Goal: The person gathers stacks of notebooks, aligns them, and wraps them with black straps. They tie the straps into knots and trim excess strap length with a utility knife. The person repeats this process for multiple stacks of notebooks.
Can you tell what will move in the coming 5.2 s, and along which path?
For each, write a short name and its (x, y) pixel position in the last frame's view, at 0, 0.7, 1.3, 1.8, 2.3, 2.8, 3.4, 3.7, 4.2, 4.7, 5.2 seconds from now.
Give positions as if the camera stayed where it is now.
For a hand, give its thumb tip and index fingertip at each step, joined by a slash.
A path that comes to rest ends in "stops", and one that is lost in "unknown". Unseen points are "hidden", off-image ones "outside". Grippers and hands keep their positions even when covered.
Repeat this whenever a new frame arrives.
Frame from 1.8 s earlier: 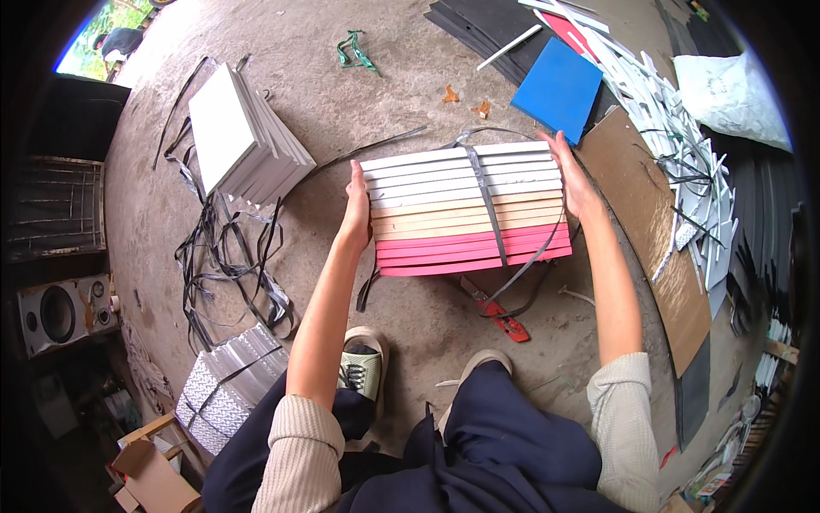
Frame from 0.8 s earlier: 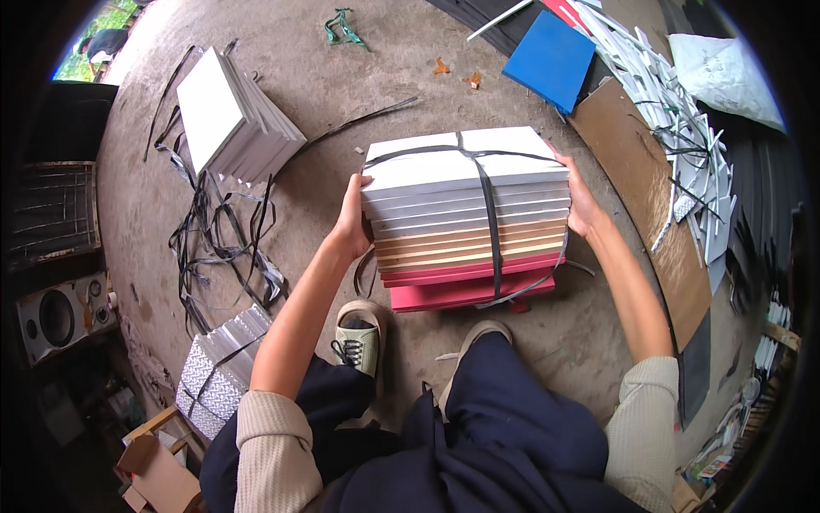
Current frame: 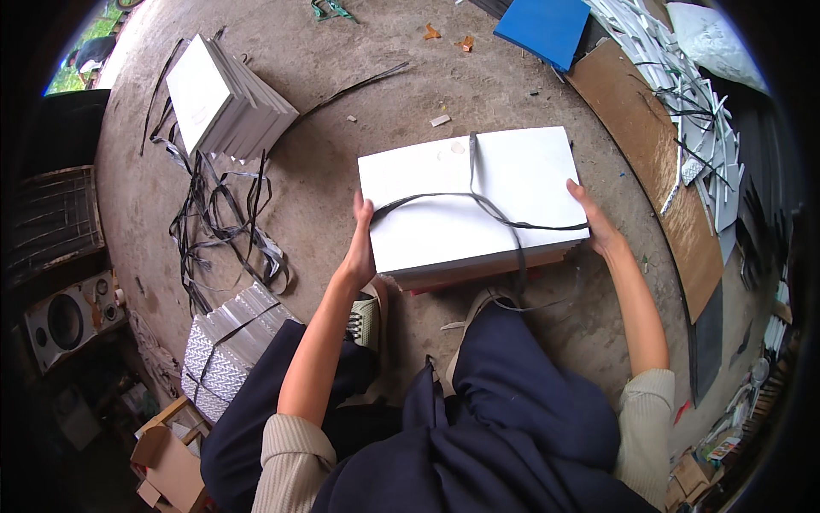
stack of red, tan and white notebooks: (471, 209) (475, 220) (452, 123) (448, 118) (448, 118) (448, 118) (448, 118) (448, 118) (448, 118) (448, 118) (453, 128)
black strap: (477, 196) (478, 224) (449, 137) (446, 140) (463, 130) (464, 110) (462, 107) (463, 126) (465, 122) (471, 155) (474, 134)
left hand: (364, 202)/(384, 200) (362, 240)/(403, 232) (335, 134)/(368, 128) (335, 128)/(331, 116) (428, 134)/(420, 113) (455, 81)/(433, 84) (395, 84)/(373, 97) (372, 121)/(361, 121) (319, 125)/(305, 139) (335, 149)/(341, 162) (367, 172)/(372, 166)
right hand: (574, 184)/(558, 180) (585, 184)/(558, 188) (562, 115)/(535, 117) (553, 120)/(557, 114) (479, 181)/(479, 182) (529, 122)/(542, 129) (555, 98)/(570, 106) (566, 126)/(582, 138) (571, 108)/(591, 117) (558, 142)/(555, 148) (549, 168)/(538, 162)

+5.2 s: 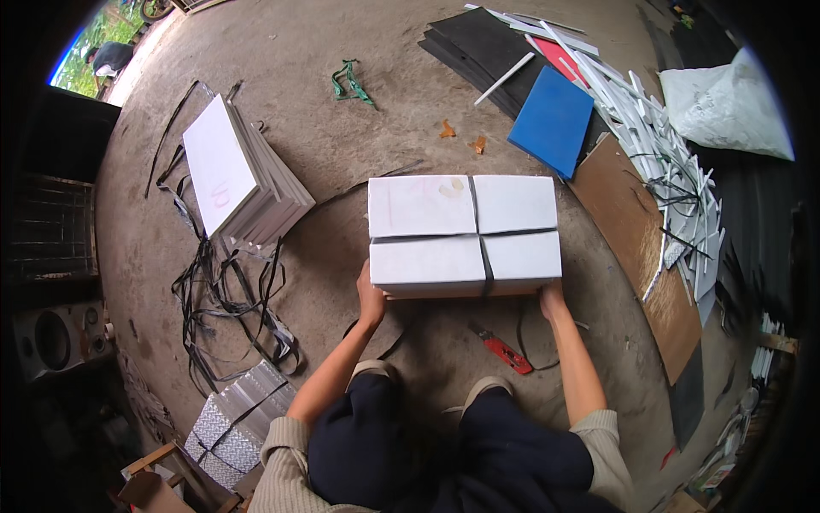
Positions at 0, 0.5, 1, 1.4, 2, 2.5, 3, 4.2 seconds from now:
stack of red, tan and white notebooks: (464, 236) (459, 240) (462, 245) (464, 255) (468, 257) (468, 254) (475, 275) (469, 257)
black strap: (479, 235) (486, 234) (491, 236) (479, 247) (482, 251) (480, 250) (495, 263) (491, 244)
left hand: (380, 269)/(384, 262) (366, 263)/(376, 265) (364, 248)/(372, 266) (359, 283)/(359, 285) (389, 306)/(368, 294) (379, 292)/(368, 295) (384, 225)/(367, 231) (419, 219)/(411, 226)
right hand: (545, 267)/(535, 260) (559, 247)/(544, 253) (563, 240)/(554, 258) (560, 269)/(560, 272) (549, 288)/(552, 268) (539, 301)/(548, 294) (568, 254)/(569, 276) (518, 231)/(520, 236)

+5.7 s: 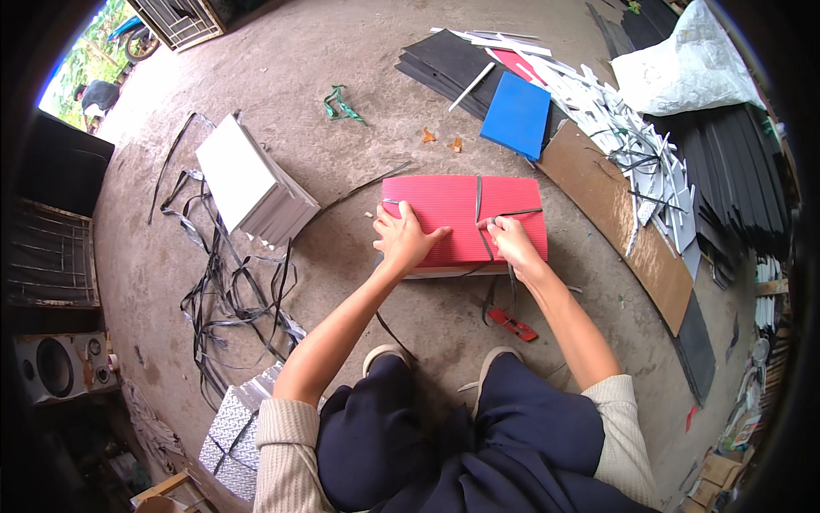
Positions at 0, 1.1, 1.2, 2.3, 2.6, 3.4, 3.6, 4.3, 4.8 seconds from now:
black strap: (480, 224) (482, 229) (478, 230) (469, 224) (466, 225) (465, 220) stops
left hand: (448, 232)/(401, 207) (445, 229)/(399, 208) (444, 229)/(398, 208) (415, 198)/(405, 206) (424, 205)/(413, 214) (454, 221)/(431, 222) (463, 218)/(439, 224) (460, 216)/(450, 219) (458, 204)/(448, 212)
right hand: (489, 224)/(478, 227) (478, 234)/(477, 246) (478, 236)/(477, 249) (499, 192)/(512, 213) (465, 207)/(479, 219) (492, 204)/(495, 214) (482, 210)/(483, 209) (466, 210)/(476, 204) (472, 218)/(475, 212)

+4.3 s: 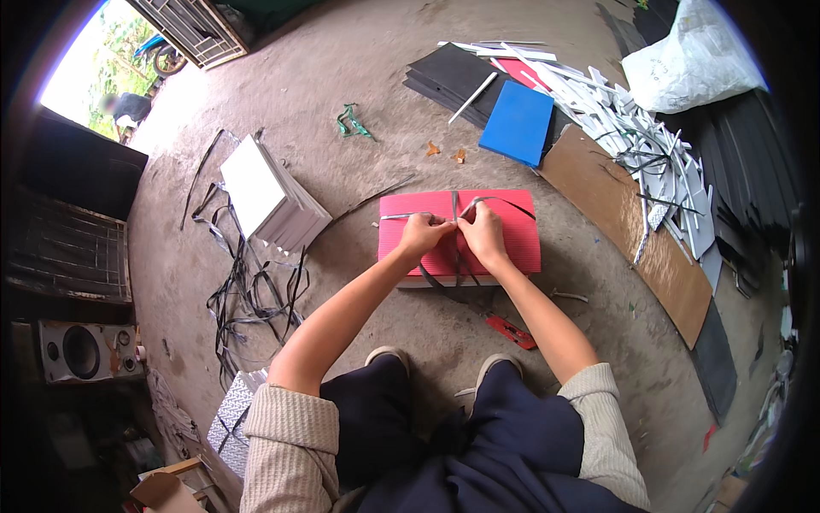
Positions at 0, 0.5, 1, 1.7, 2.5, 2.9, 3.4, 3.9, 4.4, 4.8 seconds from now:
black strap: (456, 228) (456, 224) (463, 225) (468, 227) (477, 228) (475, 229) (487, 235) (492, 231) (503, 234) (501, 231)
left hand: (453, 224)/(445, 228) (446, 213)/(438, 221) (432, 195)/(444, 210) (467, 233)/(461, 228) (470, 236)/(462, 229) (468, 236)/(462, 230) (483, 225)/(470, 222) (485, 214)/(487, 220) (497, 210)/(492, 220) (488, 217)/(495, 225)
right hand: (460, 219)/(470, 213) (464, 226)/(468, 221) (471, 206)/(473, 225) (494, 196)/(490, 213) (526, 222)/(533, 230) (543, 193)/(545, 211) (550, 224)/(563, 230) (583, 250)/(580, 250) (607, 223)/(614, 227) (621, 218)/(629, 226)

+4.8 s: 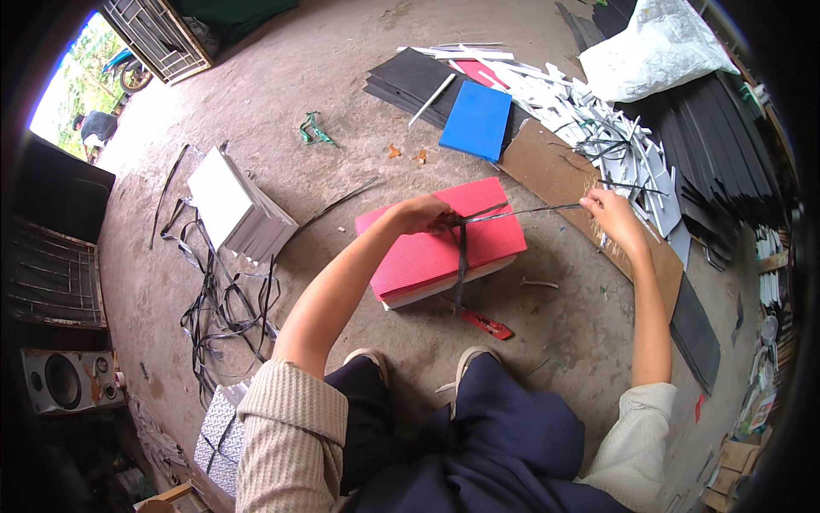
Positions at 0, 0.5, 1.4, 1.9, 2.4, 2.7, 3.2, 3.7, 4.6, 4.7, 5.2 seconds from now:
black strap: (463, 223) (436, 226) (448, 222) (437, 224) (434, 217) (430, 216) (435, 221) (429, 215) (434, 233) (435, 238) (439, 241)
left hand: (449, 211)/(457, 219) (417, 205)/(415, 214) (434, 205)/(432, 206) (418, 206)/(413, 215) (424, 197)/(422, 204) (418, 196)/(416, 204) (437, 194)/(435, 198) (404, 207)/(392, 214) (420, 252)/(409, 240) (413, 258)/(401, 247) (408, 253)/(394, 242)
right hand: (581, 199)/(590, 207) (562, 179)/(558, 196) (441, 121)/(445, 118) (429, 207)/(428, 206) (429, 214)/(426, 191) (508, 160)/(487, 171) (526, 210)/(535, 193) (476, 176)/(482, 206) (452, 244)/(469, 242) (453, 248)/(472, 246) (465, 255)/(480, 249)

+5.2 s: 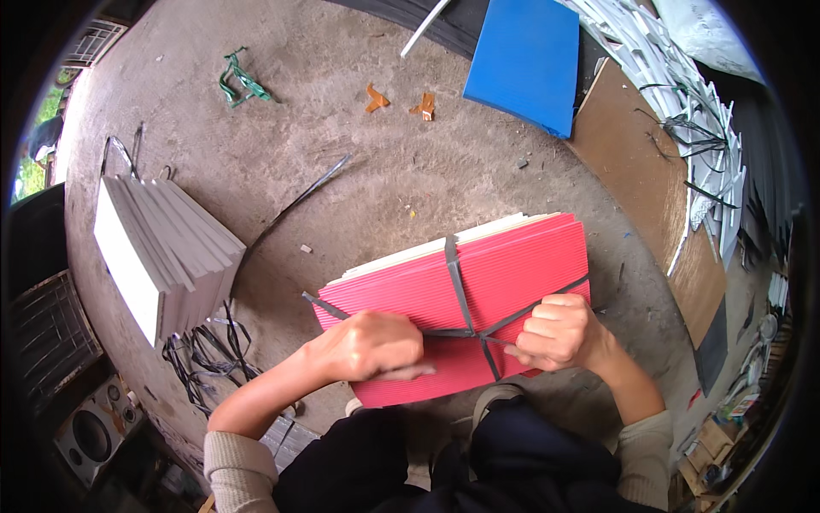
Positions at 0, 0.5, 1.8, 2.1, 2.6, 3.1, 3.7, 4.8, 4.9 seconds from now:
stack of red, tan and white notebooks: (455, 308) (455, 308) (455, 308) (455, 308) (455, 308) (455, 308) (455, 308) (456, 259) (459, 234)
black strap: (477, 333) (476, 332) (463, 334) (454, 338) (467, 325) (482, 328) (468, 326) (471, 258) (477, 219)
left hand: (428, 371)/(401, 358) (436, 343)/(433, 329) (448, 343)/(430, 327) (443, 338)/(441, 316) (443, 318)/(438, 304) (476, 320)/(463, 304) (409, 301)/(386, 326) (371, 208)/(336, 220) (370, 192)/(340, 206)
right hand: (514, 343)/(540, 343) (575, 363)/(568, 361) (460, 328)/(462, 319) (458, 332)/(458, 317) (666, 257)/(641, 245) (526, 330)/(532, 289) (535, 296)/(541, 319) (582, 217)/(576, 251) (586, 209)/(571, 233)

